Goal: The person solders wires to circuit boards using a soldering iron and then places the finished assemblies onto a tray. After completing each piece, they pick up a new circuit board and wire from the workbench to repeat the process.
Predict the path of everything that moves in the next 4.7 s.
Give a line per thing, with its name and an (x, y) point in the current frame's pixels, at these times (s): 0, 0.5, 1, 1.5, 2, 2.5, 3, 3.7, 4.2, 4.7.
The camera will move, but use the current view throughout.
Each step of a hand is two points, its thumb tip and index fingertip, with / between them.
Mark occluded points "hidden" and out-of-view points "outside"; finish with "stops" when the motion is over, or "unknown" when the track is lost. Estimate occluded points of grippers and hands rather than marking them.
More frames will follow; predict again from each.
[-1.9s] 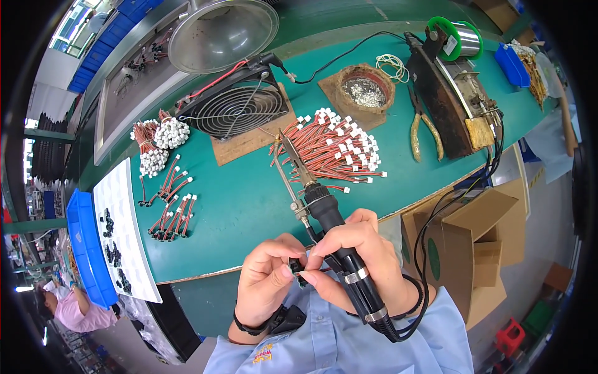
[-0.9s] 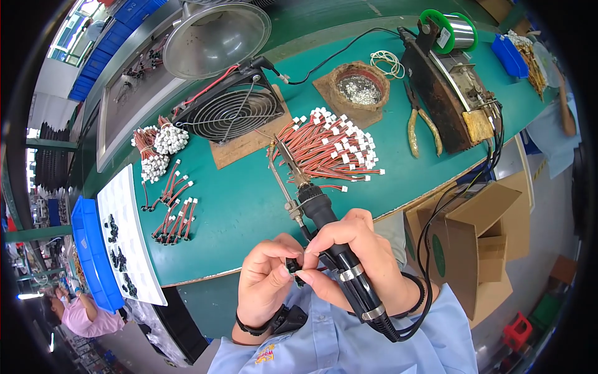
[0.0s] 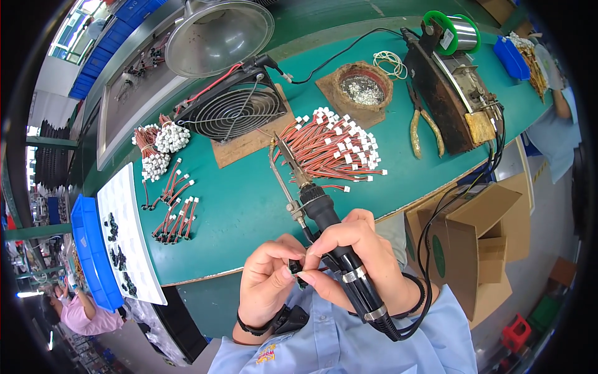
black soldering iron: (318, 204) (319, 205) (327, 193) (358, 183) (376, 167) (366, 262) (357, 267) stops
small green circuit board: (297, 269) (300, 271) (303, 265) (298, 270) (295, 257) (276, 228) (273, 229) (276, 229) (275, 229) (276, 235)
red and black wire with white connector: hidden hidden (332, 251) (319, 258) (322, 240) (287, 202) (286, 204) (290, 204) (289, 203) (294, 210)
left hand: (287, 271)/(296, 255) (291, 272)/(298, 255) (296, 270)/(295, 254) (286, 263)/(290, 255) (282, 250)/(286, 245) (268, 228)/(265, 226) stops
right hand: (307, 273)/(317, 249) (310, 271)/(319, 247) (312, 266)/(326, 229) (332, 254)/(353, 218) (351, 239)/(378, 196) (359, 297)/(372, 259) (354, 295)/(354, 269) unknown

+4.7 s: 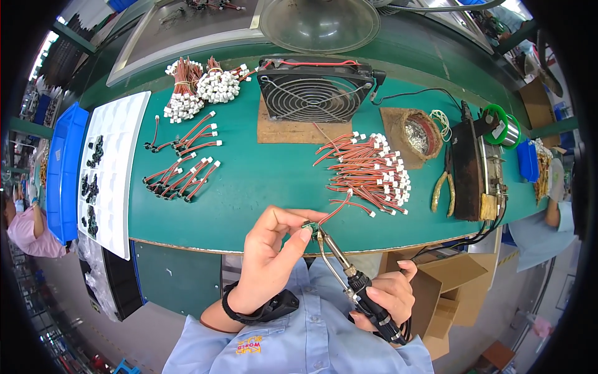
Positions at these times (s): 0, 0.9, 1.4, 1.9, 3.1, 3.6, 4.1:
black soldering iron: (362, 287) (435, 241) (416, 212) (356, 192) (428, 192) (407, 229) (388, 233)
small green circuit board: (309, 235) (311, 249) (292, 243) (266, 228) (295, 234) (319, 237) (301, 224)
red and black wire with white connector: (338, 217) (348, 234) (329, 224) (290, 206) (321, 209) hidden hidden
right hand: (348, 314)/(368, 289) (418, 240)/(441, 224) (388, 227)/(396, 215) (346, 216)/(343, 204) (383, 214)/(417, 203) (367, 247)/(399, 234) (347, 239)/(373, 229)

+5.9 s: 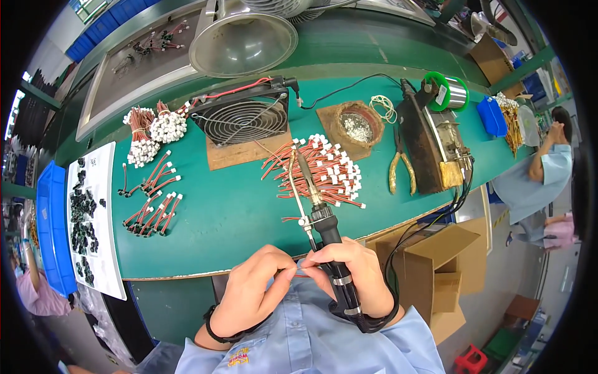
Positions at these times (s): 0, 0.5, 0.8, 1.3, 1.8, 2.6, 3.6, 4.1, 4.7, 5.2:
black soldering iron: (326, 225) (345, 207) (332, 210) (322, 216) (319, 221) (317, 221) (315, 219) (318, 213) (350, 243) (323, 278)
small green circuit board: hidden (284, 258) (289, 263) (284, 263) (282, 264) (282, 264) (282, 264) (281, 256) (251, 233) (252, 227)
red and black wire with white connector: hidden (304, 251) (301, 257) (292, 261) (290, 263) (290, 264) (290, 264) (293, 259) (253, 217) (247, 210)
red and black wire with white connector: (303, 276) (308, 273) (311, 271) (306, 276) hidden hidden hidden (305, 267) (288, 218) (278, 206)
left hand: (292, 273)/(292, 268) (283, 266)/(280, 249) (278, 260)/(289, 241) (272, 259)/(287, 245) (273, 259)/(284, 243) (272, 259)/(281, 244) (271, 264)/(281, 250) (275, 260)/(281, 244) (248, 234)/(254, 229) (250, 230)/(248, 228)
right hand: (309, 270)/(322, 253) (319, 267)/(344, 238) (308, 272)/(333, 246) (296, 278)/(319, 256) (292, 281)/(316, 261) (293, 281)/(314, 262) (294, 280)/(313, 257) (297, 271)/(314, 248) (335, 284)/(363, 234) (321, 302)/(324, 277)

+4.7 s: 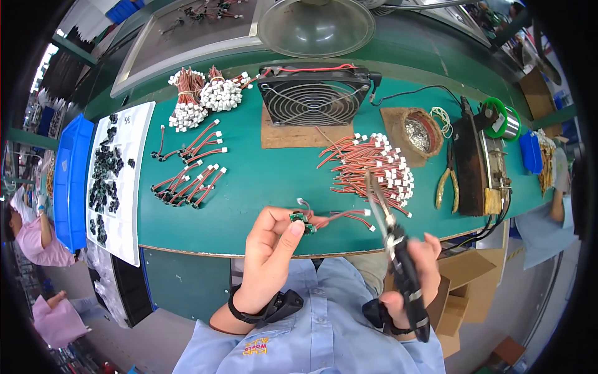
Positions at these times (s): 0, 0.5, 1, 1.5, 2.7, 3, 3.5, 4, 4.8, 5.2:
black soldering iron: (399, 251) (361, 280) (361, 279) (361, 278) (381, 282) (432, 210) (373, 288) (369, 285) (387, 289) (439, 208)
small green circuit board: (302, 223) (301, 215) (301, 215) hidden (299, 220) (302, 229) (301, 225) (302, 225) (296, 224) (293, 238)
red and black wire with white connector: (307, 207) (300, 197) (300, 198) hidden (303, 201) (315, 218) (303, 203) (303, 204) (299, 203) (311, 224)
red and black wire with white connector: (344, 214) (337, 201) (338, 202) hidden (340, 205) (350, 227) (341, 212) (342, 212) (337, 209) (349, 238)
right hand: (376, 289)/(413, 244) (352, 304)/(364, 280) (351, 304)/(363, 280) (352, 304)/(366, 280) (369, 305)/(386, 281) (417, 213)/(443, 200) (361, 318)/(374, 300) (359, 313)/(369, 296) (376, 312)/(394, 287) (428, 209)/(446, 189)

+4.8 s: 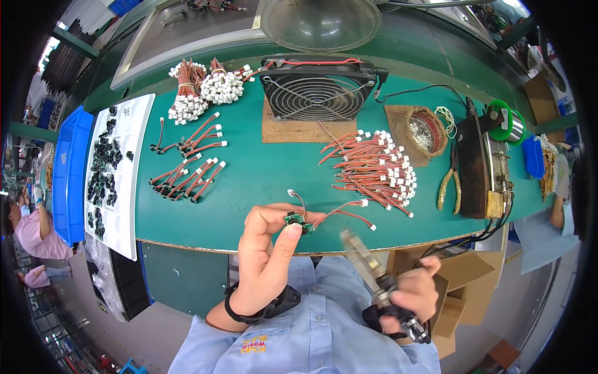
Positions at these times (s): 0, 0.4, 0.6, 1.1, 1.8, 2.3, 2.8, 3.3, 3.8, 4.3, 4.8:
black soldering iron: (387, 290) (441, 210) (443, 213) (387, 225) (423, 221) (427, 229) (422, 223) (440, 213) stops
small green circuit board: (298, 223) (294, 237) (302, 243) (330, 259) (210, 197) hidden hidden hidden hidden hidden hidden
red and black wire with white connector: (302, 201) (313, 223) (325, 229) hidden hidden hidden hidden hidden hidden hidden hidden
red and black wire with white connector: (339, 208) (350, 237) (354, 252) (352, 254) (241, 185) (241, 185) hidden hidden hidden hidden hidden
bunch of wired circuit boards: (187, 166) (187, 166) (187, 166) (187, 166) (187, 166) (211, 157) (209, 158) (151, 29) (185, 11) stops
small circuit board with red wires: hidden hidden hidden hidden hidden hidden hidden hidden (162, 59) (190, 54) (198, 40)
left hand: (295, 226)/(296, 221) (287, 232)/(292, 232) (291, 236)/(296, 236) (326, 267)/(327, 257) (172, 181)/(155, 169) (218, 193)/(193, 140) (199, 181)/(201, 158) (145, 45)/(144, 26) (123, 68)/(117, 66) (187, 54)/(182, 59) (198, 38)/(190, 44)
right hand: (375, 313)/(394, 289) (430, 210)/(449, 191) (425, 216)/(447, 195) (347, 289)/(376, 257) (388, 254)/(413, 240) (396, 259)/(419, 247) (397, 255)/(418, 241) (411, 238)/(431, 228) (410, 230)/(429, 223) (413, 220)/(423, 217) (411, 220)/(423, 217)

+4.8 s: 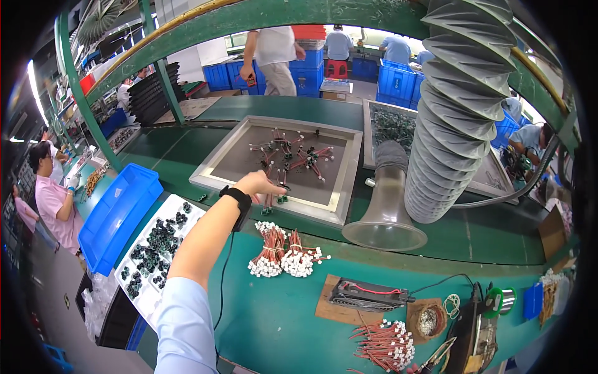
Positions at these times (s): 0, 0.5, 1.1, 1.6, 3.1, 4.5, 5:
small circuit board with red wires: (279, 194) (290, 176) (261, 180) stops
left hand: (279, 190)/(270, 191) (286, 173)/(282, 173) (206, 224)/(204, 212) (203, 198)/(204, 194) (177, 237)/(166, 226) (179, 238)/(170, 230) (172, 232)/(163, 223)

